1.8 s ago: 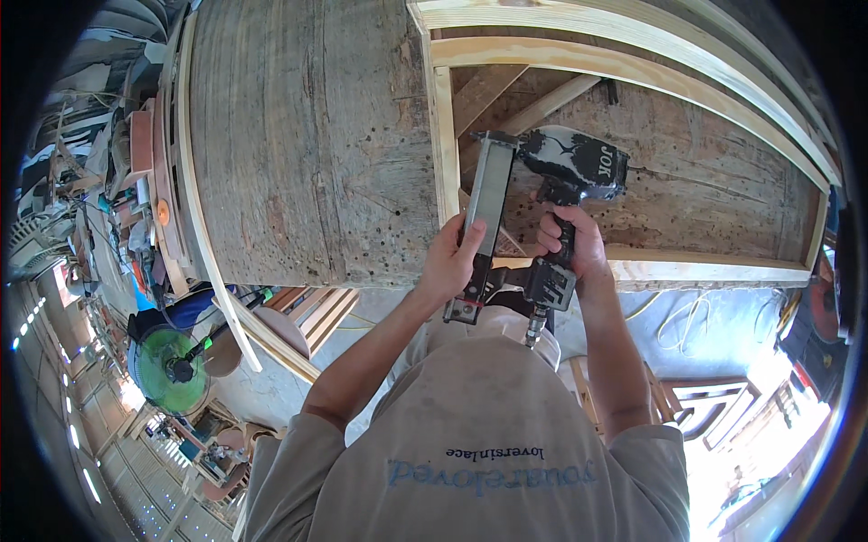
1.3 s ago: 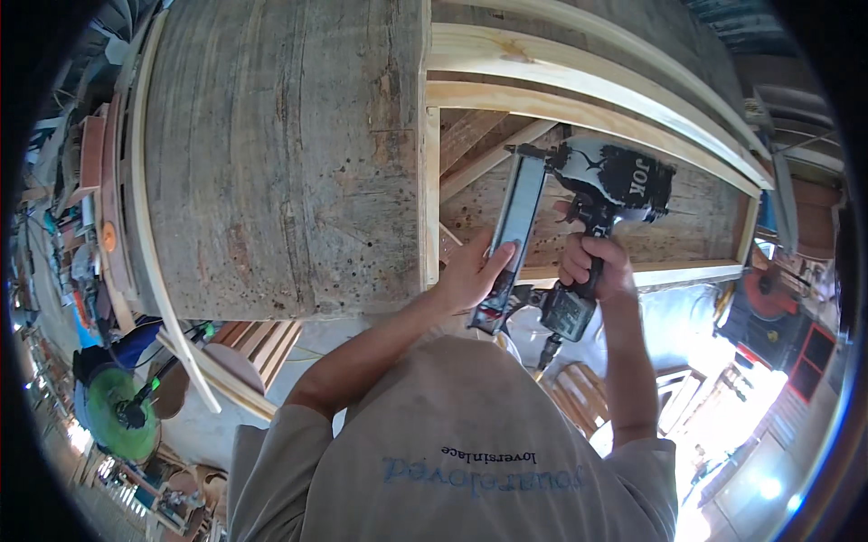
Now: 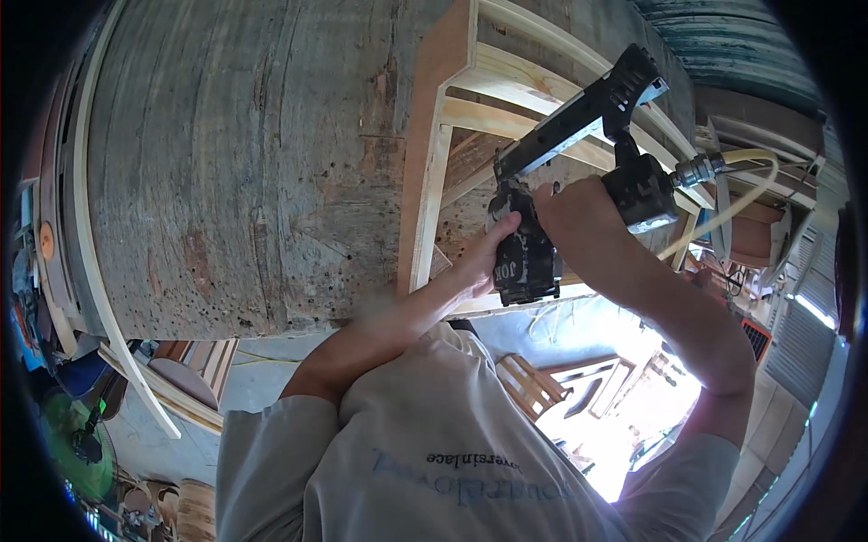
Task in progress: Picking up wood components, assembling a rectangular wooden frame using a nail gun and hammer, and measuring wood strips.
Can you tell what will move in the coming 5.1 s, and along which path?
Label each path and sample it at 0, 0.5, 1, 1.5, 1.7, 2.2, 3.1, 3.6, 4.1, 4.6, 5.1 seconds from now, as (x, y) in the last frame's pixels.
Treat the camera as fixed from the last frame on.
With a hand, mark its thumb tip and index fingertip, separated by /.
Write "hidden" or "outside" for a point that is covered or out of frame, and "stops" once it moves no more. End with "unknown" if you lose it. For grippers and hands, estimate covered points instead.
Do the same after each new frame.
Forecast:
black pneumatic nail gun: (570, 190) (556, 184) (577, 215) (532, 243) (522, 242) (532, 234) (623, 354) (464, 402) (443, 429) (480, 401) (483, 419)
left hand: (513, 213)/(538, 223) (496, 200)/(527, 212) (502, 267)/(507, 271) (450, 233)/(484, 257) (431, 216)/(471, 242) (440, 207)/(477, 233) (509, 292)/(504, 267) (508, 280)/(515, 259) (414, 269)/(421, 251) (521, 292)/(539, 262) (592, 292)/(605, 266)
right hand: (567, 225)/(559, 199) (553, 216)/(548, 201) (578, 232)/(566, 229) (572, 215)/(538, 222) (561, 213)/(527, 216) (573, 203)/(534, 202) (587, 373)/(598, 357) (449, 414)/(445, 416) (433, 430)/(426, 431) (472, 409)/(472, 409) (476, 425)/(467, 430)

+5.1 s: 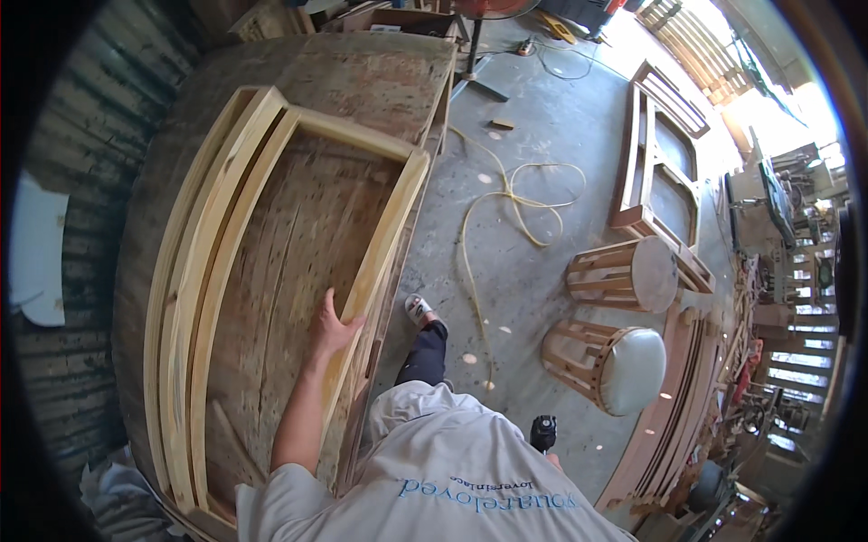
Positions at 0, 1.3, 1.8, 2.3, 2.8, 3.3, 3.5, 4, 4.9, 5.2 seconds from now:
black pneumatic nail gun: (544, 434) (375, 60) (377, 60) outside hidden hidden hidden hidden hidden hidden
left hand: (363, 318)/(332, 290) outside outside outside outside outside outside outside outside outside
right hand: (532, 454)/(539, 458) (387, 71)/(379, 53) (380, 76)/(381, 58) (389, 152)/(382, 138) (304, 350)/(294, 345) outside (463, 531)/(457, 528) outside outside outside

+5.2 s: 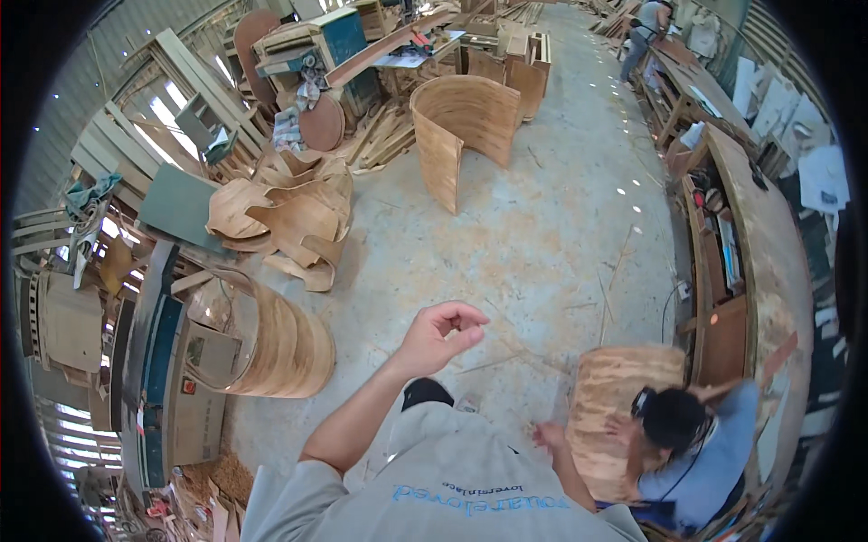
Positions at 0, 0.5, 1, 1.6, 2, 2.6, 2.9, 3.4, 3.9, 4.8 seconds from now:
left hand: (483, 331)/(487, 319) (545, 20)/(559, 25) (595, 2)/(599, 5) outside (597, 4)/(598, 6) (576, 15)/(576, 16) (577, 17)/(576, 19) (561, 26)/(561, 28) (571, 2)/(569, 3) outside
right hand: (541, 424)/(539, 429) (587, 269)/(586, 273) (629, 208)/(630, 212) (634, 121)/(632, 122) (635, 97)/(635, 97) (614, 43)/(614, 44) (611, 47)/(612, 48) (599, 18)/(599, 19) (602, 21)/(602, 22) (605, 10)/(605, 11)

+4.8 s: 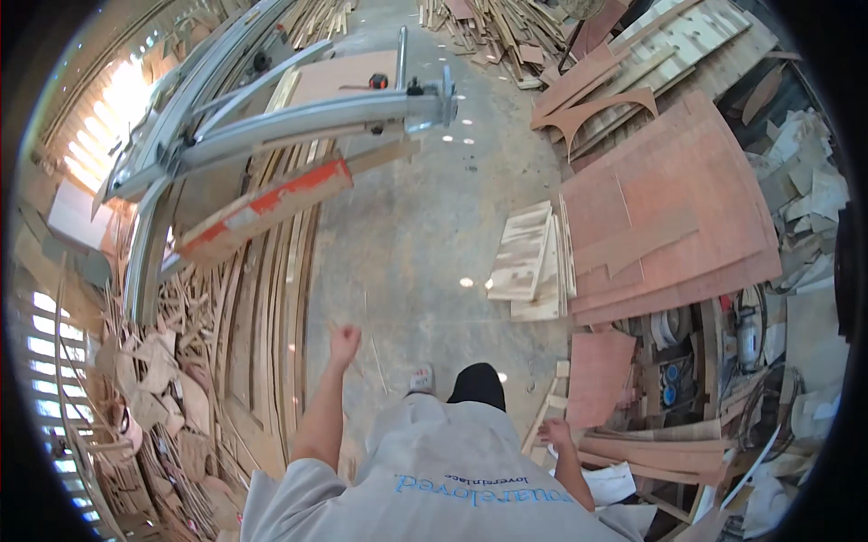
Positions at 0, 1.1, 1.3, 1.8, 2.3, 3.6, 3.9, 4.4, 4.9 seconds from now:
orange and black tape measure: (378, 81) (378, 81) (367, 74) outside outside outside outside outside (332, 2)
left hand: (352, 331)/(352, 337) (367, 66)/(347, 70) (371, 76)/(358, 88) outside outside outside outside outside (330, 3)/(332, 4)
right hand: (540, 419)/(538, 421) (580, 107)/(580, 110) (566, 83)/(567, 87) (477, 13)/(478, 15) (447, 13)/(450, 15) outside outside outside (340, 13)/(342, 12)

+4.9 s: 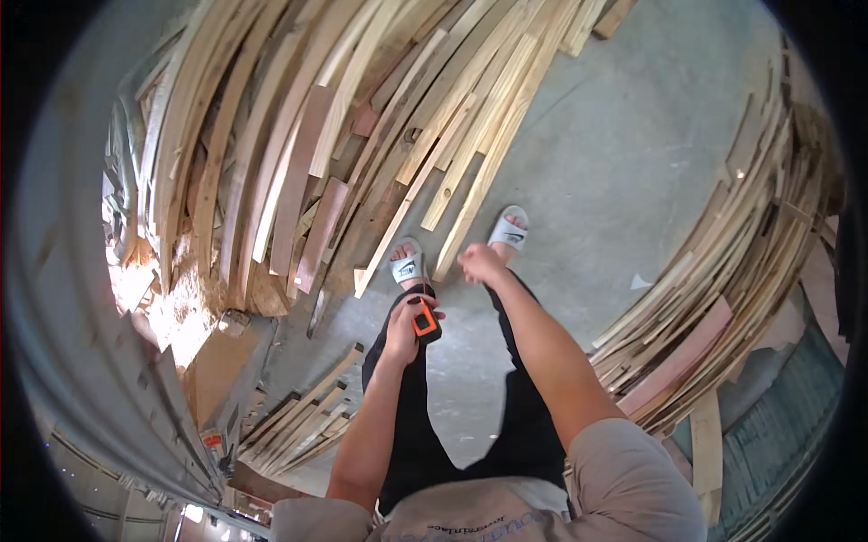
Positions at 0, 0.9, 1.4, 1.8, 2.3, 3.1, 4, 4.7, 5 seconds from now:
orange and black tape measure: (425, 321) (385, 196) (368, 195) (412, 226) (435, 274) (476, 297) (483, 375) (334, 427) (346, 466)
pale wood strip with a knot: (477, 133) (477, 133) (458, 134) (486, 137) (536, 146) (554, 143) (511, 231) (623, 418) (606, 455)
plain pale wood strip: (450, 98) (420, 118) (411, 115) (461, 123) (512, 141) (498, 184) (490, 239) (604, 391) (588, 434)
left hand: (414, 307)/(427, 304) (377, 169)/(387, 176) (367, 167)/(370, 176) (426, 206)/(418, 217) (455, 253)/(455, 253) (498, 281)/(501, 276) (524, 349)/(491, 351) (328, 393)/(344, 402) (333, 427)/(349, 428)
right hand: (457, 259)/(463, 269) (454, 155)/(458, 166) (444, 153)/(457, 158) (475, 165)/(468, 163) (522, 178)/(514, 173) (519, 263)/(542, 237) (513, 297)/(494, 297) (589, 446)/(595, 438) (587, 469)/(595, 460)

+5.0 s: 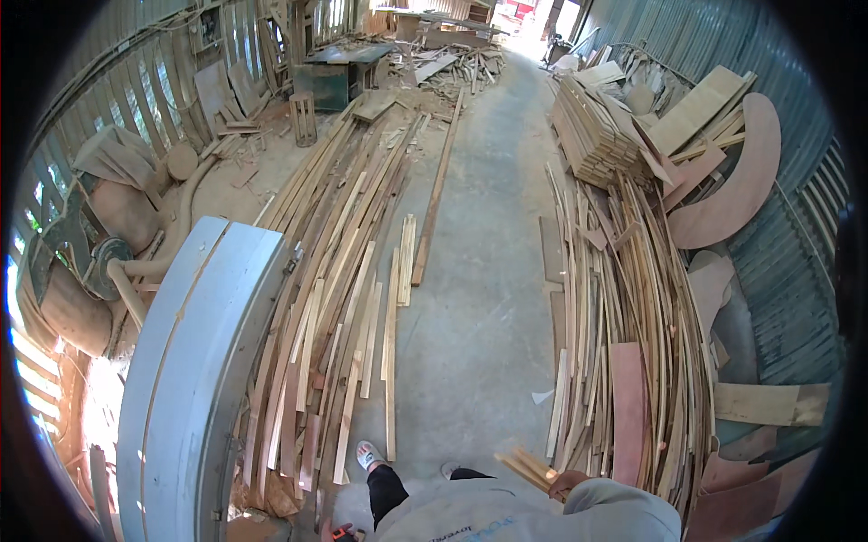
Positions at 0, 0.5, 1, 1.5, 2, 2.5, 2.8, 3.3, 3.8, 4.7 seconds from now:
orange and black tape measure: (346, 534) outside outside (437, 533) (418, 436) (418, 424) (425, 407) (529, 497) (592, 539) hidden
pale wood strip with a knot: (537, 467) (568, 469) (570, 469) (577, 462) (582, 389) (581, 332) (555, 384) (493, 478) outside outside
plain pale wood strip: (523, 472) (555, 474) (559, 477) (568, 472) (571, 393) (571, 337) (548, 388) (494, 478) outside outside
left hand: (332, 504)/(344, 509) outside outside outside (423, 426)/(431, 438) (429, 421)/(418, 414) (424, 413)/(436, 415) (607, 440)/(611, 438) outside/(593, 539) outside
right hand: (548, 493)/(557, 488) (591, 496)/(596, 491) (593, 490)/(596, 485) (594, 476)/(595, 473) (596, 414)/(594, 415) (588, 353)/(588, 355) (539, 280)/(538, 279) (477, 335)/(468, 325) (442, 526)/(424, 517) outside

